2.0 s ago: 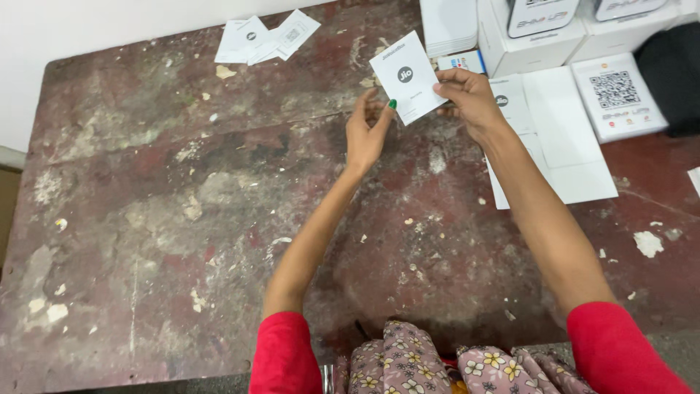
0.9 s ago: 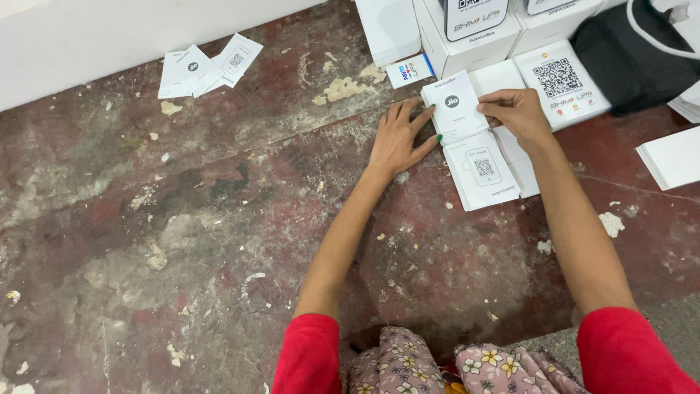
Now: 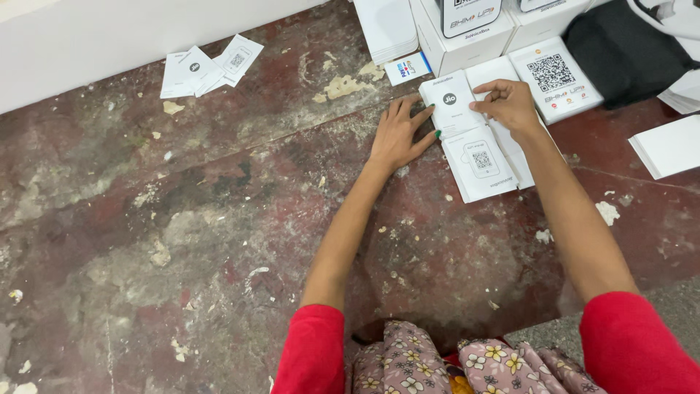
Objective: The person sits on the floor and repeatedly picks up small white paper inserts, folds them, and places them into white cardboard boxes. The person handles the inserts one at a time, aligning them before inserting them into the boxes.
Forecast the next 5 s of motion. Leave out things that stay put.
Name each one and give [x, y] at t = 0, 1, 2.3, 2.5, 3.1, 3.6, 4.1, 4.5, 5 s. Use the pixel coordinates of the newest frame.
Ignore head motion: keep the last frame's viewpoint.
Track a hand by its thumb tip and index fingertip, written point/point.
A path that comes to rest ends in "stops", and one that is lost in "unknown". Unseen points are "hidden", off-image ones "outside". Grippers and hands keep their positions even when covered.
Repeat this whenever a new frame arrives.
white Jio logo leaflet: [452, 104] [440, 114] stops
white QR code leaflet: [237, 59] [237, 59] [233, 96] [235, 122] [384, 105] [462, 118] [477, 163] stops
left hand: [433, 135]/[431, 105] [239, 121]/[240, 116] [216, 113]/[223, 111] [230, 133]/[235, 130] [364, 131]/[351, 107] [442, 144]/[437, 130] [447, 169]/[451, 149] [452, 175]/[456, 159] [451, 175]/[455, 157]
right hand: [471, 108]/[474, 93] [284, 136]/[287, 138] [287, 147]/[279, 128] [287, 113]/[290, 102] [396, 104]/[391, 106] [489, 127]/[487, 119] [503, 171]/[501, 157] [503, 176]/[501, 158] [497, 159]/[502, 143]

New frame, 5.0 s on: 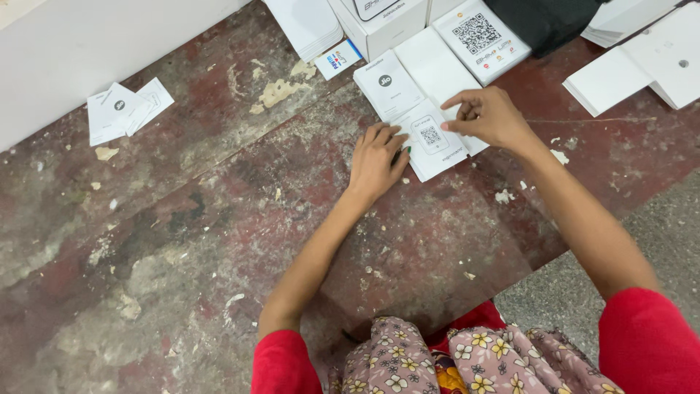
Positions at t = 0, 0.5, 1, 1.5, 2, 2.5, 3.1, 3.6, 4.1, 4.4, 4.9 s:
white Jio logo leaflet: [119, 107] [119, 107] [119, 107] [119, 107] [119, 107] [129, 134] [154, 141] [179, 138] [195, 143] [185, 149] [197, 162]
left hand: [405, 153]/[405, 134] [274, 177]/[247, 148] [199, 181]/[178, 165] [166, 144]/[156, 140] [151, 140]/[152, 140] [139, 157]/[135, 154] [164, 162]/[164, 144] [185, 133]/[190, 112] [198, 143]/[184, 126] [186, 140]/[177, 129] [180, 149]/[167, 144]
right hand: [444, 127]/[446, 110] [269, 155]/[257, 139] [224, 166]/[215, 149] [218, 166]/[220, 157] [214, 162]/[210, 145] [219, 179]/[216, 163] [233, 175]/[223, 154] [220, 175]/[227, 172] [223, 176]/[229, 167] [222, 177]/[227, 168] [223, 125]/[226, 142]

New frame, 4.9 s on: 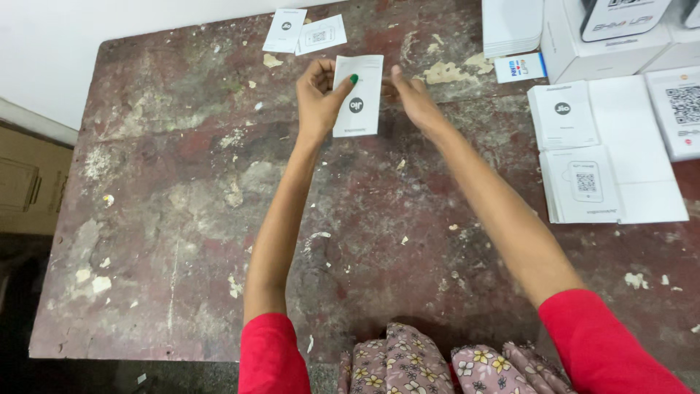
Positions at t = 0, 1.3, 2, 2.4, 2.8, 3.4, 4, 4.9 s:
white Jio logo leaflet: [358, 96] [608, 183] [578, 109] [575, 110] [572, 114] [565, 116] stops
left hand: [352, 77]/[343, 67] [557, 162]/[565, 151] [544, 140]/[550, 114] [553, 158]/[553, 123] [554, 162]/[552, 127] [464, 143]/[461, 120] [328, 98]/[325, 91] unknown
right hand: [391, 72]/[381, 89] [633, 175]/[630, 165] [599, 101]/[599, 95] [595, 101]/[593, 95] [605, 100]/[605, 95] [456, 99]/[455, 92] [347, 103]/[344, 90] [339, 112]/[345, 89]

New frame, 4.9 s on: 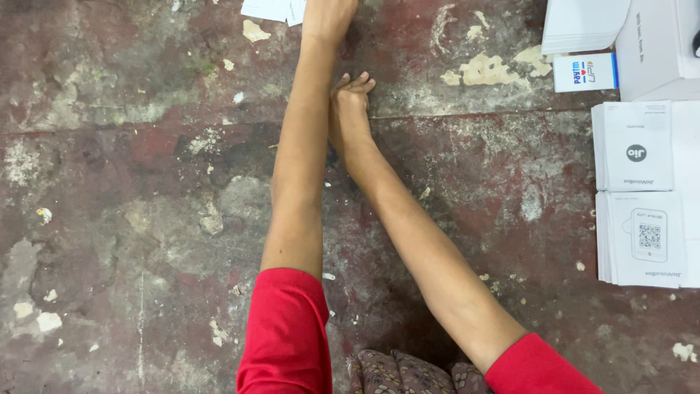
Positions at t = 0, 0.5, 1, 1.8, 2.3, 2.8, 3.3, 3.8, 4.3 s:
white QR code leaflet: outside outside [322, 87] [682, 195] outside outside [699, 242] [684, 240] [662, 257]
right hand: [341, 103]/[349, 71] [340, 102]/[346, 72] [363, 74]/[368, 73] outside/[694, 165] outside outside outside outside [619, 166]/[627, 146]

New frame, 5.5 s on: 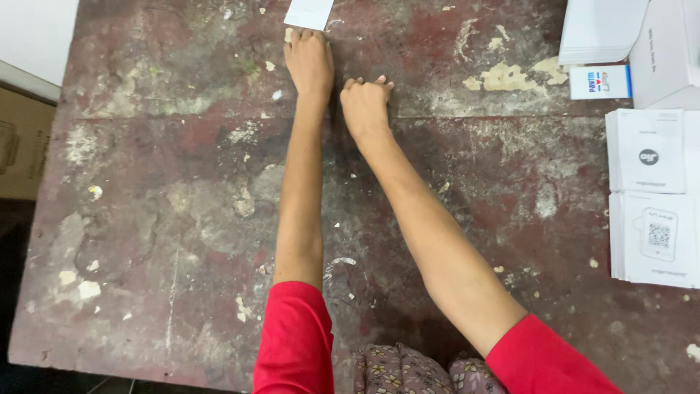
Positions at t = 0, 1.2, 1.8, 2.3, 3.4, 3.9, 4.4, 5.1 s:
white Jio logo leaflet: [310, 11] [344, 58] [482, 128] [683, 137] [661, 134] [664, 133] [665, 132] [670, 127]
left hand: [327, 44]/[321, 42] [317, 52]/[312, 52] [516, 180]/[509, 170] [611, 206]/[625, 185] [619, 198]/[623, 153] [639, 170]/[635, 141] [645, 174]/[646, 143] [643, 175]/[649, 144]
right hand: [356, 96]/[360, 80] [376, 101]/[376, 94] [511, 136]/[494, 114] outside outside outside outside outside

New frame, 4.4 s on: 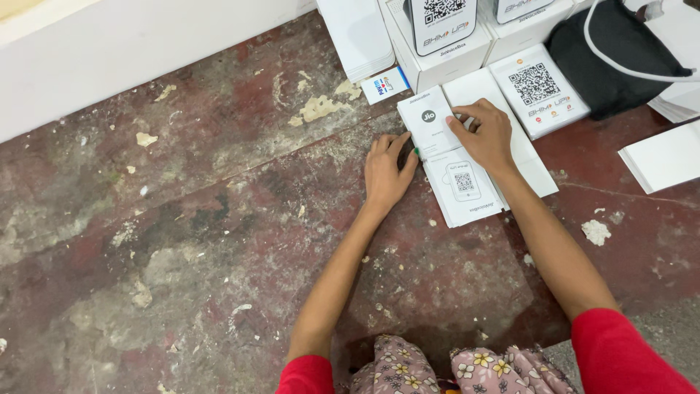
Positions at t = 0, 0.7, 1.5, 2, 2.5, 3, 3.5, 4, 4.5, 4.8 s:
stack of narrow white cardboard flats: [663, 159] [663, 159] [663, 159] outside outside outside outside outside outside outside
left hand: [414, 154]/[406, 134] [417, 156]/[410, 134] [584, 190]/[606, 154] [687, 183]/[681, 120] [680, 184]/[675, 122] [687, 179]/[680, 119] [694, 171]/[675, 115] [699, 166]/[676, 110] [555, 129]/[546, 88] [550, 130]/[541, 91]
right hand: [449, 121]/[452, 112] [500, 156]/[488, 134] outside outside outside outside [681, 103]/[693, 87] [684, 94]/[696, 79] [602, 81]/[616, 51] [600, 76]/[609, 47]

